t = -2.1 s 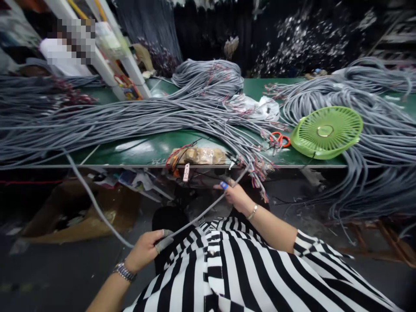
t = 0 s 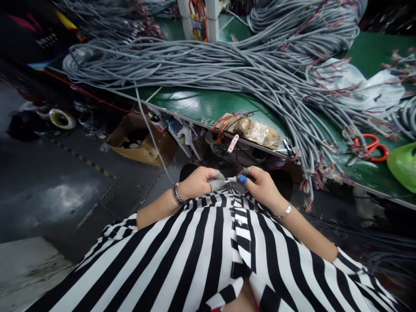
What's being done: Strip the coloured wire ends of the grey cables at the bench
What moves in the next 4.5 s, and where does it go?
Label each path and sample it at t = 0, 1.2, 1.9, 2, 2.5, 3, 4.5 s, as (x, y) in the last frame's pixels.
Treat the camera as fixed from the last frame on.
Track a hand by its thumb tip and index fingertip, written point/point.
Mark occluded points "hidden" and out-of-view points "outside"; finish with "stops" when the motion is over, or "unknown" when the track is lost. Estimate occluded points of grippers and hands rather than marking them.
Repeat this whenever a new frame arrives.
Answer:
grey cable: (161, 160) (165, 156) (164, 157) (163, 155) (160, 152) (160, 150) (164, 149)
thin metal pick: hidden (235, 175) (247, 172) (242, 175) (235, 169) (238, 171) hidden
left hand: (225, 184)/(224, 186) (226, 183)/(228, 184) (214, 174)/(213, 171) (215, 175)/(213, 173) (213, 174)/(215, 174) (216, 175)/(217, 175) (227, 178)/(228, 178)
right hand: (240, 176)/(243, 181) (243, 178)/(246, 182) (252, 174)/(256, 182) (248, 176)/(251, 180) (242, 170)/(245, 171) (243, 172)/(244, 171) (241, 174)/(243, 177)

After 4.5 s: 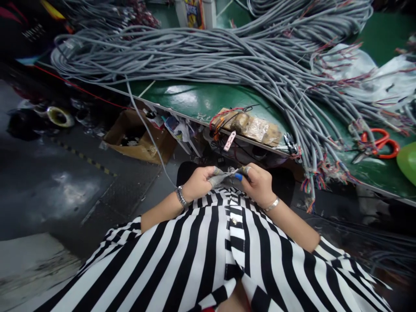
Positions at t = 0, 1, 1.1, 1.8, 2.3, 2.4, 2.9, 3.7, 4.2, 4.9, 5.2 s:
grey cable: (156, 149) (156, 155) (156, 156) (155, 155) (154, 146) (153, 148) (149, 155) (148, 150) (147, 160) (149, 154) (147, 152)
left hand: (223, 178)/(225, 178) (232, 181)/(225, 178) (232, 180)/(224, 179) (226, 181)/(222, 182) (223, 184)/(223, 183) (213, 174)/(213, 174) (211, 172)/(209, 173) (216, 178)/(216, 181) (230, 176)/(231, 175) (217, 170)/(213, 176) (213, 174)/(213, 178)
right hand: (238, 174)/(240, 177) (228, 175)/(232, 175) (230, 175)/(232, 176) (238, 172)/(240, 163) (230, 178)/(230, 181) (226, 178)/(231, 179) (220, 171)/(221, 156) (219, 169)/(224, 174) (242, 160)/(249, 166) (219, 176)/(216, 164) (223, 174)/(224, 176)

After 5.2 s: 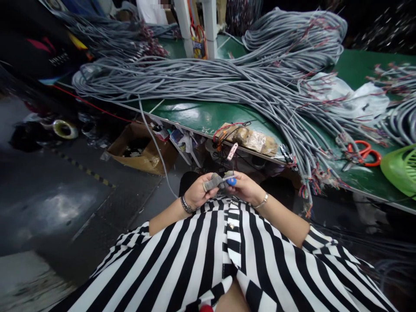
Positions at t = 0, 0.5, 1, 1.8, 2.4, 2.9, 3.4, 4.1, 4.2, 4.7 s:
grey cable: (161, 161) (161, 158) (163, 156) (156, 152) (153, 150) (155, 150) (154, 152) (159, 152) (160, 154) (160, 155)
left hand: (219, 181)/(218, 185) (220, 191)/(222, 189) (221, 193)/(222, 191) (218, 192)/(220, 192) (223, 163)/(223, 160) (226, 163)/(225, 161) (227, 165)/(226, 164) (223, 181)/(224, 180) (221, 184)/(222, 182) (222, 188)/(222, 187)
right hand: (228, 181)/(228, 183) (241, 171)/(245, 183) (236, 168)/(241, 177) (230, 179)/(235, 185) (236, 144)/(238, 155) (236, 144)/(235, 154) (236, 144)/(235, 154) (243, 153)/(239, 161) (241, 157)/(238, 166) (226, 172)/(233, 175)

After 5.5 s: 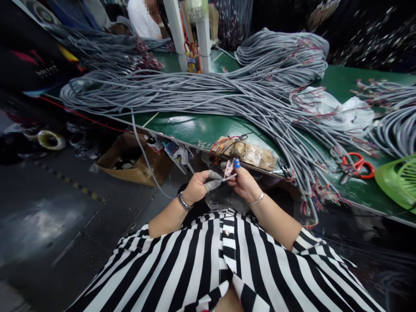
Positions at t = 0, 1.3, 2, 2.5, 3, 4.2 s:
grey cable: (149, 168) (161, 185) stops
left hand: (222, 183)/(221, 180) (221, 202)/(222, 200) (224, 203)/(222, 203) (224, 201)/(222, 201) stops
right hand: (236, 159)/(229, 171) (240, 200)/(244, 200) (237, 203)/(243, 201) (242, 199)/(247, 199) (242, 200)/(248, 200) (246, 196)/(252, 198)

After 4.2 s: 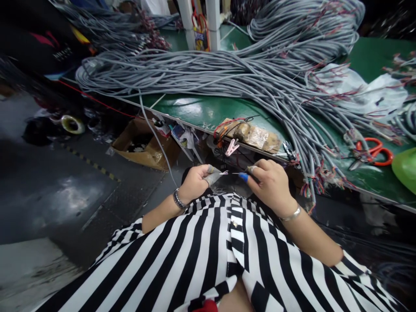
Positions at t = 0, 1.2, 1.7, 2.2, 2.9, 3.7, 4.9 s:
grey cable: (164, 156) (164, 156) (163, 156) (162, 156) (155, 155) (164, 153) (166, 159)
left hand: (224, 176)/(222, 176) (232, 194)/(230, 192) (227, 185)/(226, 183) (225, 182)/(226, 188) (221, 181)/(222, 182) (218, 179)/(218, 178) (216, 173)/(213, 174)
right hand: (245, 175)/(252, 178) (237, 175)/(241, 180) (228, 178)/(233, 182) (236, 166)/(236, 174) (233, 170)/(237, 177) (222, 188)/(225, 192) (296, 157)/(294, 157)

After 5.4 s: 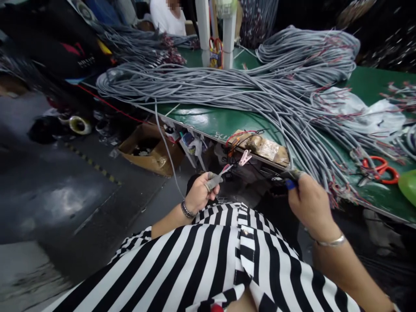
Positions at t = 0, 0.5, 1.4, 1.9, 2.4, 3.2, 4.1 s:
small black wire cutters: (283, 178) (232, 187) (242, 180) (240, 182) (236, 177) (239, 178) (236, 187)
left hand: (220, 179)/(216, 182) (228, 181)/(223, 182) (229, 183)/(225, 183) (231, 188)/(226, 186) (224, 182)/(221, 183) (225, 183)/(221, 185) (227, 190)/(224, 191)
right hand: (289, 183)/(288, 186) (240, 193)/(236, 185) (238, 183)/(240, 180) (233, 181)/(234, 182) (236, 180)/(236, 181) (243, 180)/(242, 182) (237, 191)/(235, 190)

